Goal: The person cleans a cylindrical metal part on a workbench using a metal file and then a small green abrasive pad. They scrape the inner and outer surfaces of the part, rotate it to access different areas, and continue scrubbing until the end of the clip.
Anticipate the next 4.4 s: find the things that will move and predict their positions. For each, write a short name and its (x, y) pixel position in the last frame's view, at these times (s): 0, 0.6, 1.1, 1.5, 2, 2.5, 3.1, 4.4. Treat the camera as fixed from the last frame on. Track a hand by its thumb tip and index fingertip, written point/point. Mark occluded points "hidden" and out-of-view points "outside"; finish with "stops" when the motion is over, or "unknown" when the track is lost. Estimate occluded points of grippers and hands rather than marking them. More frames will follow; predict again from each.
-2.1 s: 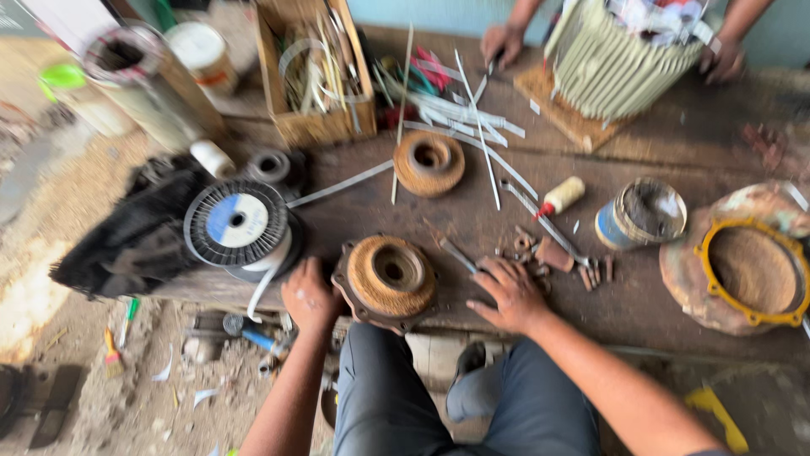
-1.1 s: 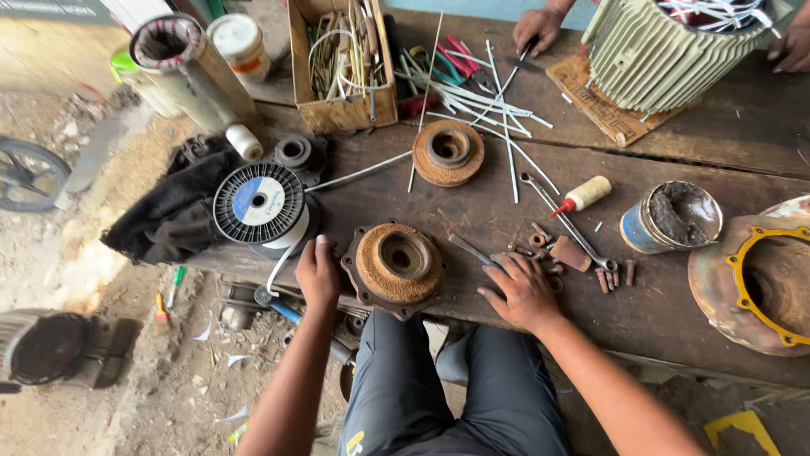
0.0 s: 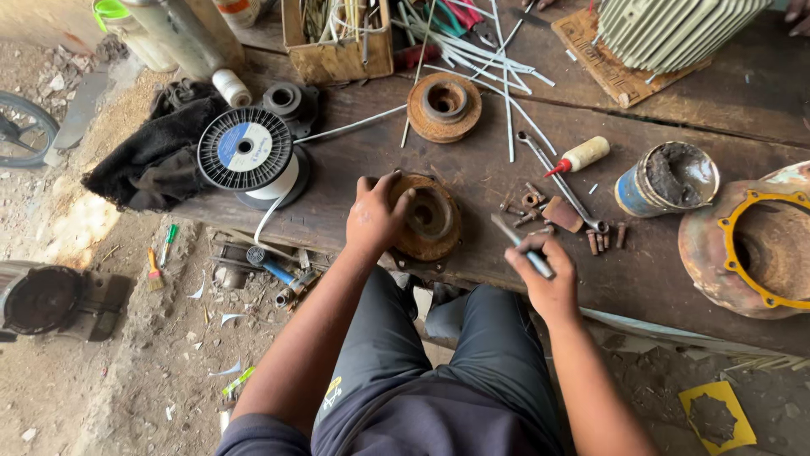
metal file with blue-grey handle: (523, 246) (512, 235) (487, 262) (480, 270) (478, 253) (495, 255) (486, 253) (497, 248)
left hand: (412, 193)/(397, 172) (421, 194)/(402, 177) (421, 199)/(420, 176) stops
right hand: (510, 251)/(522, 245) (500, 231)/(503, 225) (481, 256)/(480, 245) (472, 258)/(468, 246) (474, 249)/(470, 241) (484, 244)/(479, 238) (475, 248)/(469, 238) (484, 240)/(478, 235)

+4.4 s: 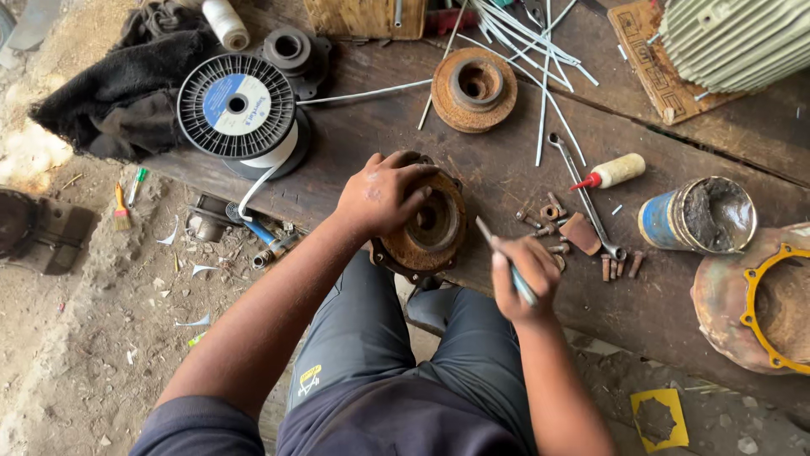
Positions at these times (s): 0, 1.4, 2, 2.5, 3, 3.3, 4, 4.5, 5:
rusty round flanged metal part: (425, 220) (430, 214) (428, 212) (424, 212) (417, 205) (438, 236) (437, 236) (441, 241) (443, 241)
metal file with blue-grey handle: (506, 261) (518, 267) (498, 274) (511, 252) (502, 279) (519, 281) (522, 234) (500, 246) (527, 234)
left hand: (424, 195)/(434, 168) (445, 256)/(415, 177) (442, 255)/(418, 176) (432, 255)/(406, 175) (387, 237)/(417, 201) (405, 264)/(436, 219) (397, 267)/(411, 191) (398, 276)/(415, 200) (410, 281)/(418, 200)
right hand: (493, 249)/(488, 241) (509, 255)/(508, 242) (495, 256)/(490, 245) (500, 249)/(502, 233) (491, 274)/(493, 258) (506, 275)/(511, 260) (505, 222)/(508, 230) (487, 234)/(493, 236) (507, 222)/(507, 227)

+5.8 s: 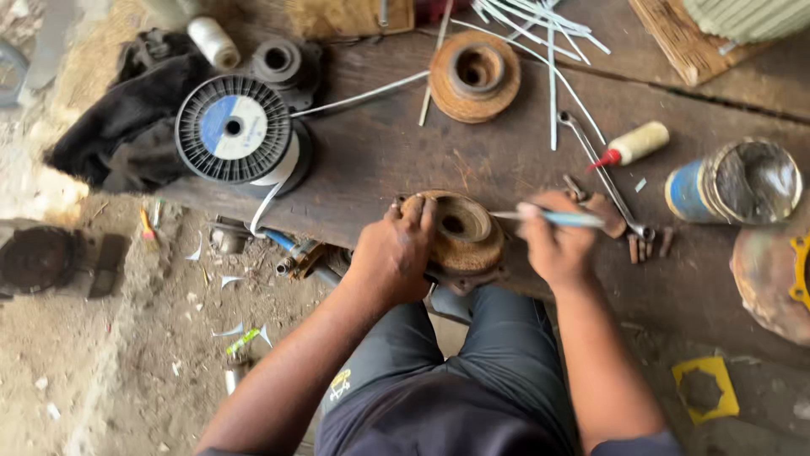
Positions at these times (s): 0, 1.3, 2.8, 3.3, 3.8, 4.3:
metal file with blue-grey handle: (547, 218) (523, 212) (558, 201) (539, 209) (541, 211) (516, 212)
left hand: (416, 279)/(431, 197) (419, 274)/(427, 196) (400, 271)/(421, 190) (409, 266)/(429, 189) (406, 272)/(421, 192) (403, 270)/(419, 192)
right hand: (524, 207)/(523, 211) (508, 208)/(510, 213) (544, 192)/(533, 193) (527, 194)/(518, 206) (527, 194)/(516, 202) (502, 201)/(499, 211)

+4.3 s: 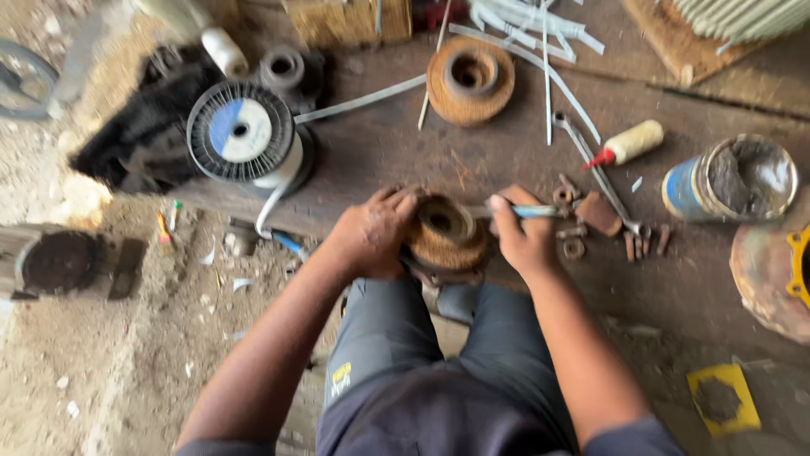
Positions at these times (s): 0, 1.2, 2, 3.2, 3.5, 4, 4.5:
rusty round flanged metal part: (444, 237) (445, 235) (443, 233) (416, 230) (426, 227) (434, 229) (440, 229)
metal file with blue-grey handle: (515, 212) (516, 211) (509, 206) (521, 222) (501, 218) (494, 216) (530, 198)
left hand: (404, 269)/(420, 192) (404, 264)/(424, 192) (406, 267)/(417, 192) (388, 262)/(380, 198) (407, 255)/(394, 189) (414, 262)/(401, 193) (420, 262)/(403, 191)
right hand: (501, 201)/(499, 212) (505, 202)/(501, 210) (495, 198)/(490, 205) (497, 219)/(497, 211) (481, 212)/(488, 212) (478, 206)/(487, 209) (500, 189)/(503, 198)

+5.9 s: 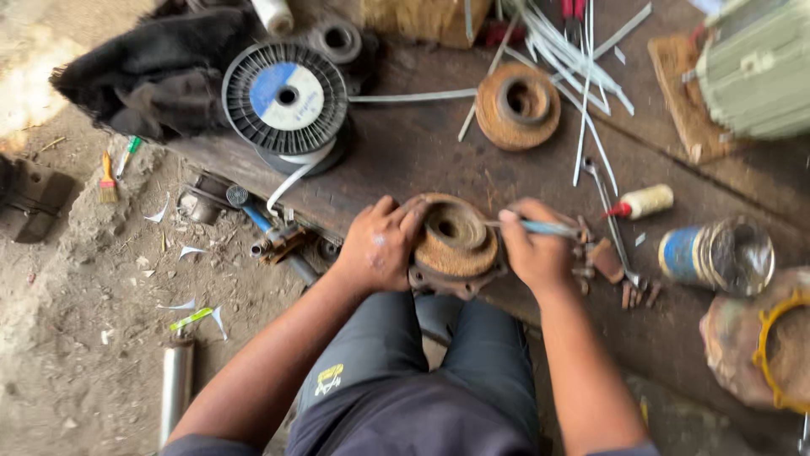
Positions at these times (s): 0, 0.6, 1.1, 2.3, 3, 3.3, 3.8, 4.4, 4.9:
rusty round flanged metal part: (453, 242) (452, 242) (452, 242) (443, 228) (475, 239) stops
metal file with blue-grey handle: (532, 227) (528, 213) (546, 216) (519, 232) (571, 254) (586, 266) (562, 248) (575, 236) (545, 224)
left hand: (425, 271)/(425, 200) (422, 272)/(425, 199) (424, 271)/(426, 201) (396, 268)/(422, 186) (453, 286)/(445, 224) (451, 277)/(442, 223) (466, 281)/(446, 222) (460, 275)/(450, 221) (456, 279)/(449, 225)
right hand: (506, 216)/(511, 221) (505, 206)/(509, 211) (517, 203)/(514, 210) (506, 217)/(502, 216) (546, 227)/(544, 236) (560, 235)/(555, 239) (535, 220)/(536, 226) (545, 213)/(542, 219) (525, 213)/(528, 218)

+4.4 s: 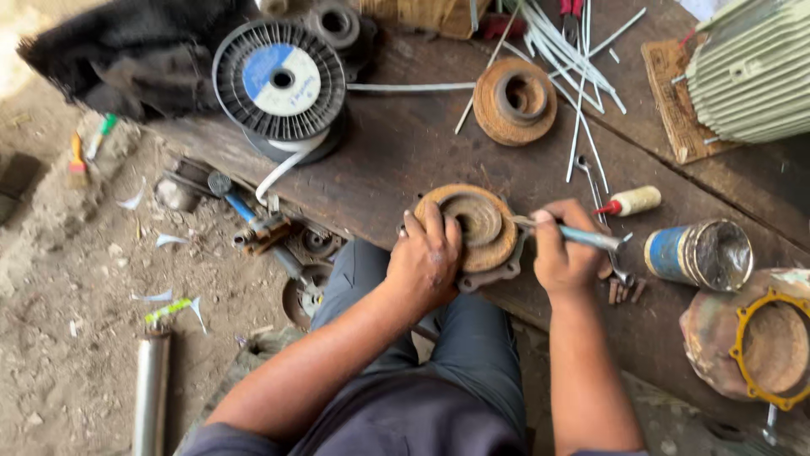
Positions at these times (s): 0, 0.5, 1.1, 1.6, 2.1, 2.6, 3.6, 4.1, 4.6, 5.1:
rusty round flanged metal part: (471, 233) (469, 234) (466, 230) (469, 232) (465, 232) (469, 232) (459, 232) (456, 234) (455, 231) (454, 222)
metal file with blue-grey handle: (567, 233) (538, 220) (531, 221) (557, 227) (529, 214) (554, 218) (529, 213) (504, 199) (512, 200) (545, 237)
left hand: (451, 269)/(443, 215) (447, 274)/(441, 219) (447, 274)/(435, 219) (442, 268)/(438, 215) (444, 274)/(438, 223) (441, 277)/(435, 221) (437, 276)/(427, 225) (431, 273)/(425, 224) (431, 273)/(428, 223) (404, 265)/(438, 179)
right hand: (538, 209)/(535, 215) (518, 209)/(521, 214) (516, 211)/(519, 213) (532, 206)/(526, 212) (511, 204)/(514, 207) (526, 197)/(522, 203) (504, 196)/(502, 202) (490, 190)/(491, 196) (494, 190)/(493, 197) (533, 222)/(526, 223)

